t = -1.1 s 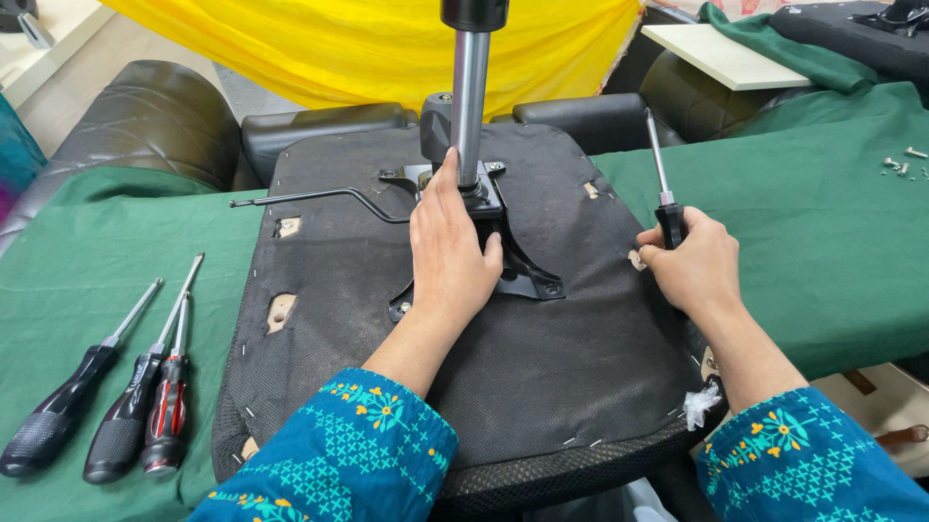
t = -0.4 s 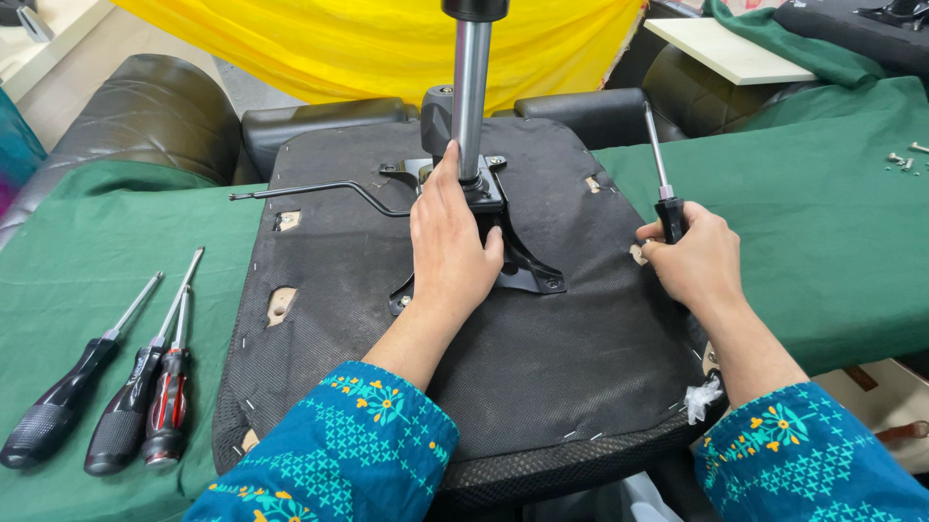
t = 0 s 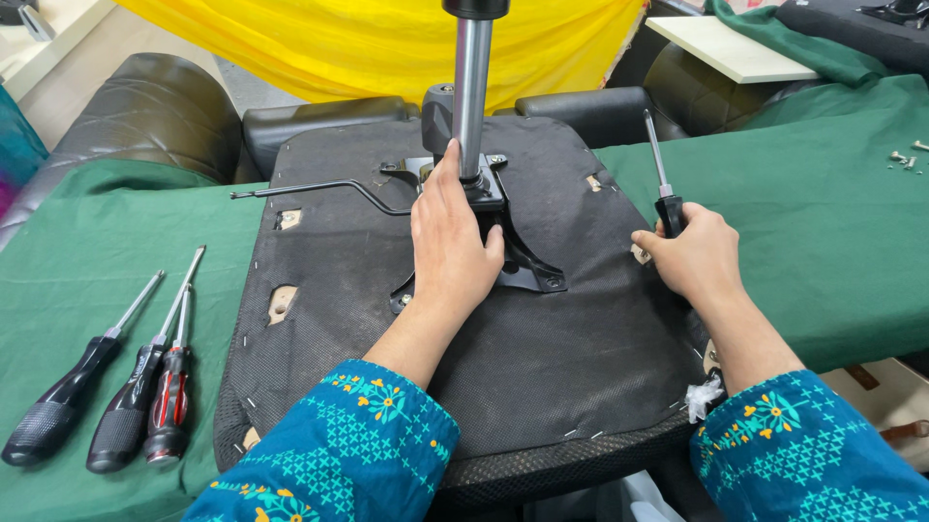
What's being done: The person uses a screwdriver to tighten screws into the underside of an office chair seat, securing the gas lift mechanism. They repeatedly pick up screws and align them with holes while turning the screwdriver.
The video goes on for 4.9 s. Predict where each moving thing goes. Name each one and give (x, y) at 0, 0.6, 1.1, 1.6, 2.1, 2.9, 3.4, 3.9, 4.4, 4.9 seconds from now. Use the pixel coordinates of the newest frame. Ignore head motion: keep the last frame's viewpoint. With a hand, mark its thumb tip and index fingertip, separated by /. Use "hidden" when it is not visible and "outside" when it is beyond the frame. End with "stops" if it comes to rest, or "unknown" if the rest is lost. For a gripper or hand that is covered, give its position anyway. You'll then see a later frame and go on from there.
black-handled screwdriver: (668, 200) (673, 199) (677, 199) (669, 199) (672, 198) (675, 201) (672, 201) (682, 200) (671, 199) (695, 200)
right hand: (635, 236)/(665, 238) (636, 237)/(668, 237) (650, 239)/(660, 231) (636, 234)/(667, 238) (638, 240)/(664, 238) (639, 235)/(669, 241) (639, 239)/(665, 236) (648, 237)/(662, 237) (640, 240)/(664, 244) (657, 228)/(673, 233)

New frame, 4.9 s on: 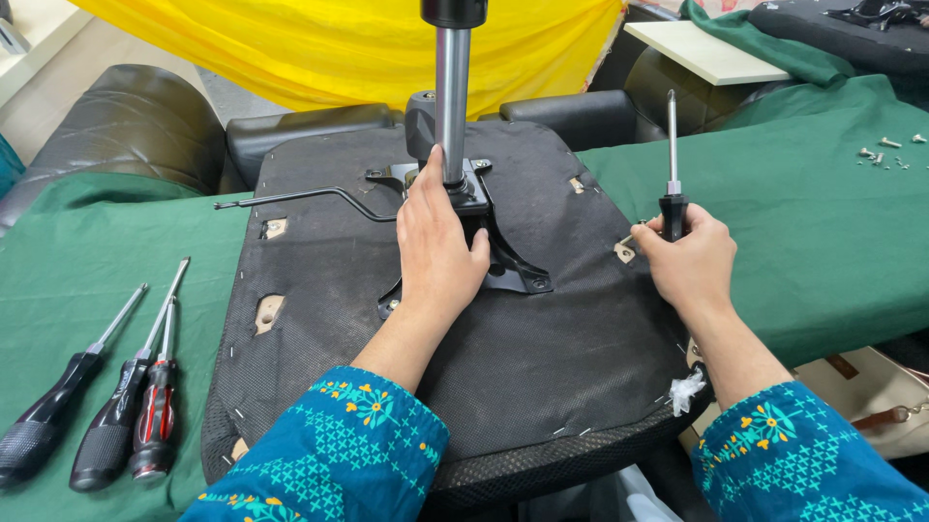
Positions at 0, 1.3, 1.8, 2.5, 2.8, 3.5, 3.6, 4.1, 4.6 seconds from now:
black-handled screwdriver: (674, 199) (716, 227) (639, 193) (642, 110) (631, 105) (627, 105) (627, 105) (618, 100) (618, 103)
right hand: (638, 227)/(654, 232) (679, 251)/(700, 259) (654, 219)/(647, 176) (651, 76)/(688, 37) (632, 76)/(665, 34) (626, 73)/(657, 31) (627, 74)/(658, 32) (629, 36)/(649, 10) (627, 28)/(645, 16)

